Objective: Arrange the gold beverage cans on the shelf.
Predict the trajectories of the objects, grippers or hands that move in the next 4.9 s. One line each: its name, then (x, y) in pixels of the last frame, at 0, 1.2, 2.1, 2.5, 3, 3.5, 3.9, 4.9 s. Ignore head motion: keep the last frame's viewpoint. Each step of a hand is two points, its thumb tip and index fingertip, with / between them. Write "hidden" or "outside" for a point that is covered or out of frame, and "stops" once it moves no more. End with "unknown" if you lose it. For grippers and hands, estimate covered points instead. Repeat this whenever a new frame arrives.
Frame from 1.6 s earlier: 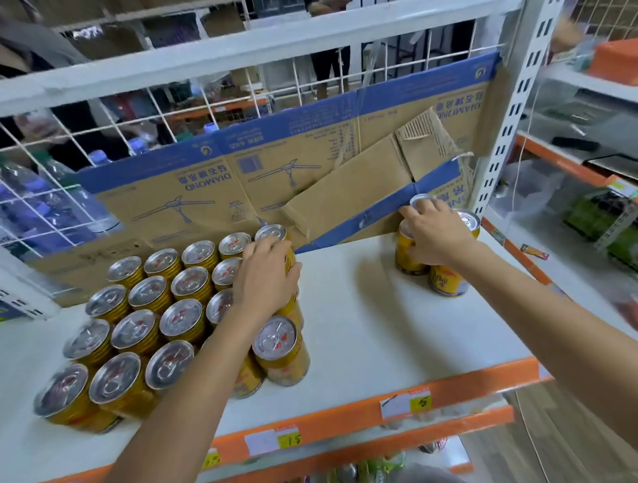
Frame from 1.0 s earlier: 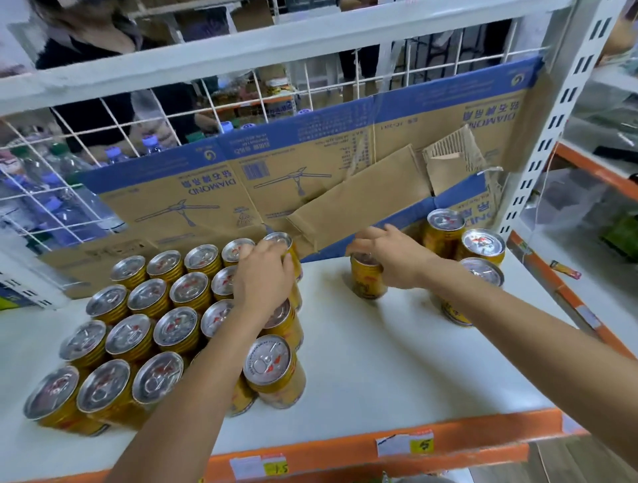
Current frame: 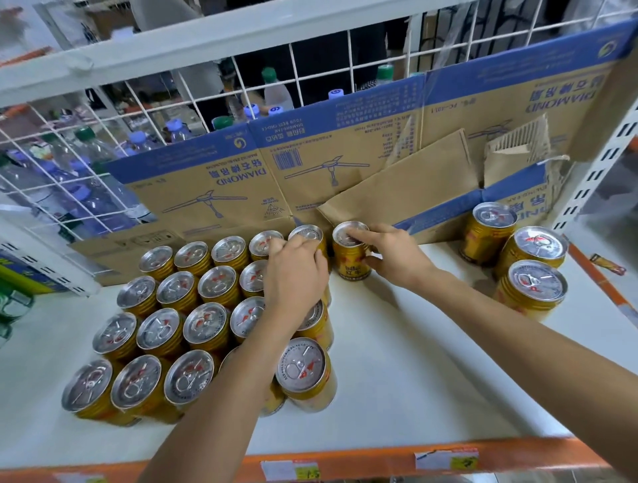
gold beverage can: (488, 232) (473, 245) (402, 268) (350, 291) (346, 285) (347, 286) (345, 273) (345, 273)
gold beverage can: (528, 291) (528, 291) (528, 291) (528, 291) (528, 291) (528, 291) (528, 291) (371, 336)
left hand: (316, 247)/(313, 240) (317, 248)/(312, 237) (315, 246)/(312, 238) (313, 247)/(312, 246) (311, 247)/(311, 247) (315, 248)/(316, 233) (414, 257)/(420, 237) (315, 306)/(322, 297)
right hand: (366, 256)/(345, 225) (469, 230)/(464, 211) (400, 255)/(382, 250) (360, 299)/(343, 250) (358, 292)/(334, 257) (361, 296)/(341, 253) (444, 270)/(442, 242) (378, 344)/(360, 302)

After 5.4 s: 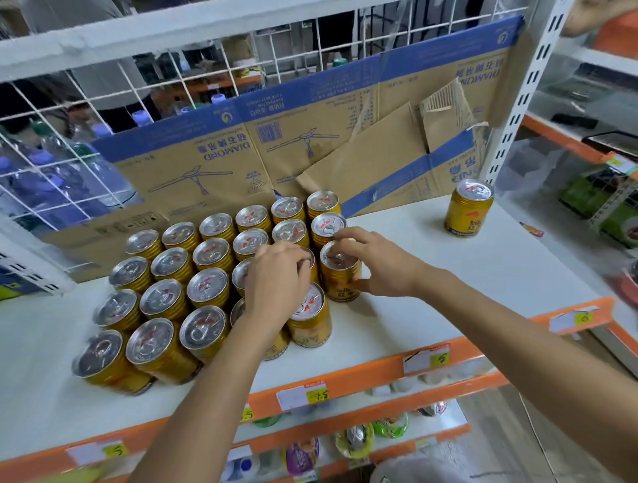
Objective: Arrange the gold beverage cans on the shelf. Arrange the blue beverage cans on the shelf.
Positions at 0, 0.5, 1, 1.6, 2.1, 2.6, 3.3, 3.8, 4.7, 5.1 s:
gold beverage can: (468, 207) (468, 207) (468, 207) (452, 219) (410, 266) (351, 303) (351, 298) (346, 307) hidden hidden
left hand: (303, 256)/(308, 252) (310, 248)/(312, 242) (391, 222)/(390, 214) (409, 228)/(403, 216) (398, 237)/(411, 238) (319, 290)/(334, 281) (311, 319)/(317, 293) (287, 335)/(281, 297) outside outside
right hand: (353, 284)/(332, 252) (355, 280)/(333, 240) (444, 226)/(438, 196) (465, 229)/(459, 184) (435, 274)/(413, 232) (367, 317)/(347, 268) (363, 319)/(346, 268) (345, 318)/(324, 266) outside outside

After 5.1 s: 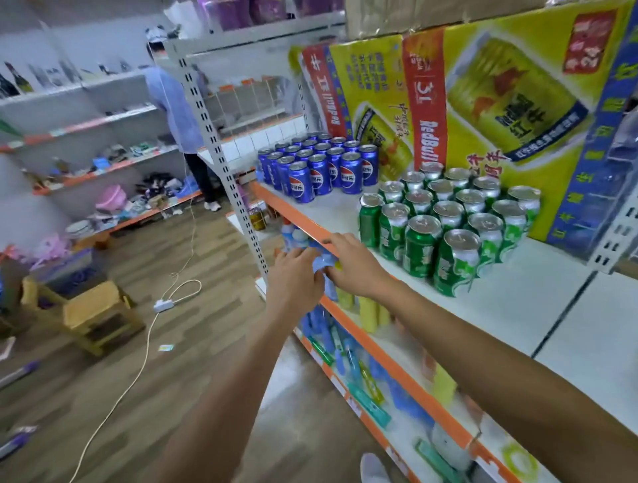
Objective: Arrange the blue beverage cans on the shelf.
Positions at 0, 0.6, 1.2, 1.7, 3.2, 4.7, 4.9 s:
left hand: (316, 268)/(318, 249) (279, 185)/(282, 166) (286, 152)/(294, 145) (271, 150)/(276, 137) (275, 177)/(290, 147) (328, 152)/(342, 148) (325, 146)/(338, 138)
right hand: (326, 269)/(324, 245) (285, 177)/(284, 165) (287, 149)/(293, 140) (285, 153)/(289, 142) (285, 196)/(309, 165) (352, 147)/(376, 146) (352, 142)/(377, 142)

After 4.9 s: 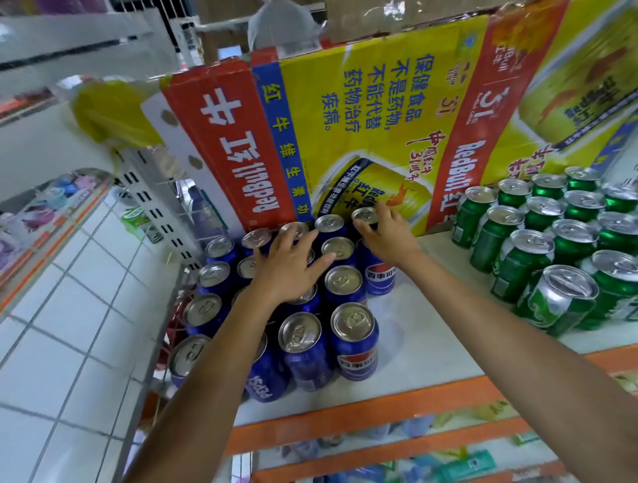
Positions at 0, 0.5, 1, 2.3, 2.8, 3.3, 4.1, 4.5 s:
blue Pepsi can: (191, 364) (221, 379) (210, 369) (218, 364) (215, 366) (210, 370) stops
left hand: (331, 253)/(315, 228) (180, 336)/(182, 303) (232, 396)/(195, 363) (234, 403)/(196, 358) (224, 394)/(173, 346) (221, 380)/(182, 344) (220, 384)/(183, 342) (216, 384)/(182, 338)
right hand: (352, 221)/(377, 202) (208, 348)/(190, 323) (179, 397)/(174, 335) (212, 379)/(243, 326) (251, 376)/(216, 359) (253, 384)/(222, 352) (259, 359)/(213, 347) (258, 351)/(213, 338)

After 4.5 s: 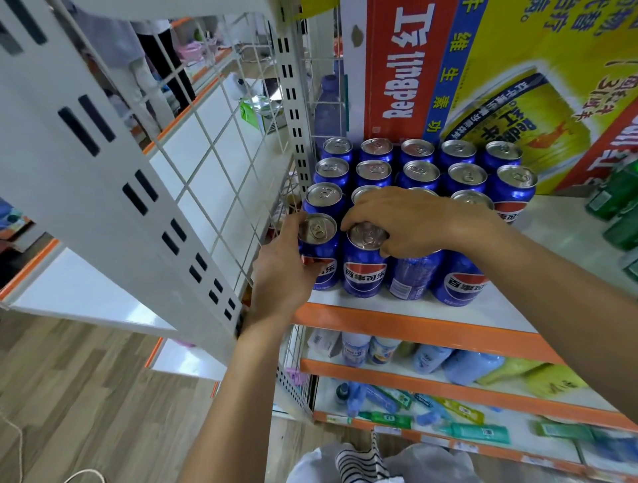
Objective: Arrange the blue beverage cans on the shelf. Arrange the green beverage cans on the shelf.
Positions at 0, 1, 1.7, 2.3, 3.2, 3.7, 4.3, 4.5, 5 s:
blue Pepsi can: (319, 250) (305, 240) stops
blue Pepsi can: (414, 273) (415, 261) (413, 260) (414, 262) (416, 262) (417, 260) (419, 265) (422, 268) (417, 258)
blue Pepsi can: (462, 279) (462, 279) (462, 279) (462, 279) (462, 279) (470, 265) (467, 267) (468, 265) (449, 267)
left hand: (329, 258)/(308, 210) (382, 244)/(381, 220) (383, 243)/(385, 215) (382, 245)/(384, 214) (382, 247)/(385, 215) (413, 240)/(403, 204) (446, 255)/(431, 233) (474, 231)/(458, 211) (583, 209)/(577, 193)
right hand: (376, 242)/(335, 218) (406, 234)/(420, 214) (408, 261)/(408, 222) (414, 257)/(396, 221) (415, 256)/(396, 217) (458, 248)/(441, 205) (467, 254)/(458, 227) (482, 246)/(475, 223) outside

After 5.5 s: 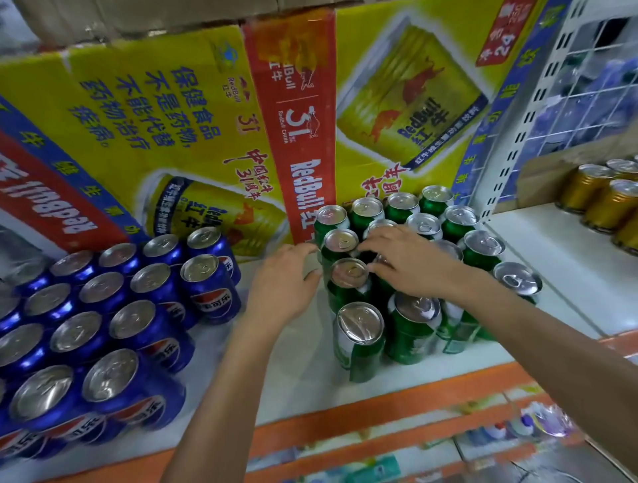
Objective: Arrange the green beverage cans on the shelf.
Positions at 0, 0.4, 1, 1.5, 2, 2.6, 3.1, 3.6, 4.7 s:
green Sprite can: (359, 341) (359, 341) (368, 327) (367, 327) (365, 326) (381, 341) (348, 335) (358, 333) (352, 329)
left hand: (321, 267)/(316, 242) (377, 269)/(357, 235) (388, 356)/(377, 285) (441, 344)/(416, 261) (465, 356)/(453, 269) (408, 272)/(370, 249) (366, 265)/(360, 264) (368, 286)/(345, 274) (380, 368)/(342, 327)
right hand: (364, 264)/(354, 244) (372, 274)/(364, 258) (424, 372)/(389, 278) (476, 336)/(446, 249) (508, 344)/(474, 272) (497, 253)/(493, 214) (467, 246)/(468, 209) (471, 241)/(472, 209) (386, 323)/(362, 299)

